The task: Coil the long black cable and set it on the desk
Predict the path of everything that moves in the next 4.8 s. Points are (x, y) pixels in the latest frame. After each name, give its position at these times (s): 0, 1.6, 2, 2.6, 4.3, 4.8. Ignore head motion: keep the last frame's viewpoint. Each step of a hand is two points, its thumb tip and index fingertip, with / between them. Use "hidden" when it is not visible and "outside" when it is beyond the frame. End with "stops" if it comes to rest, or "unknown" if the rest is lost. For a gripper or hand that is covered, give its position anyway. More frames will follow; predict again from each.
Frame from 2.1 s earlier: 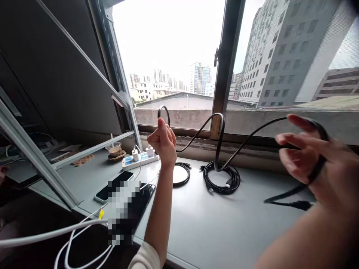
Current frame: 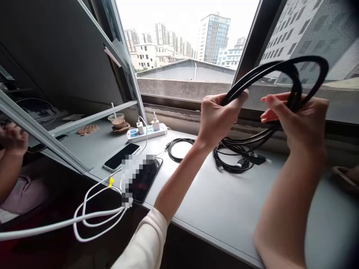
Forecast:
long black cable: (269, 105) (327, 91) (358, 98) (317, 101) hidden (291, 111)
left hand: (250, 90)/(235, 117) (264, 74)/(299, 61) (291, 92)/(303, 85) (305, 83)/(277, 135) unknown
right hand: (267, 96)/(266, 102) outside unknown

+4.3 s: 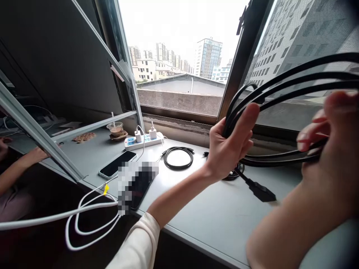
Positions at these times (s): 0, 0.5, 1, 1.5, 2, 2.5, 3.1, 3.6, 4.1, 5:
long black cable: (292, 112) (257, 124) (255, 137) (244, 133) (227, 131) (236, 136) (238, 134) (243, 136) (256, 137) (236, 140)
left hand: (263, 108)/(234, 142) (255, 138)/(237, 144) (247, 137)/(233, 148) (228, 113)/(220, 117) (220, 111)/(216, 115) (226, 113)/(224, 118) (228, 100)/(205, 122) (239, 120)/(217, 128) (242, 129)/(232, 124) (221, 137)/(219, 138)

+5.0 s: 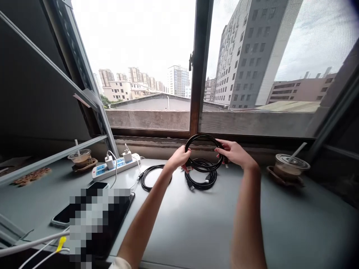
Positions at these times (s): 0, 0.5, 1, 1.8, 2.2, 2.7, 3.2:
long black cable: (204, 152) (201, 172) stops
left hand: (192, 152)/(191, 153) (193, 172)/(189, 167) unknown
right hand: (216, 150)/(214, 140) (209, 166)/(209, 164) (209, 164)/(208, 163) (210, 164)/(211, 164) (209, 166)/(211, 165) (212, 167)/(213, 165) (226, 179)/(225, 180)

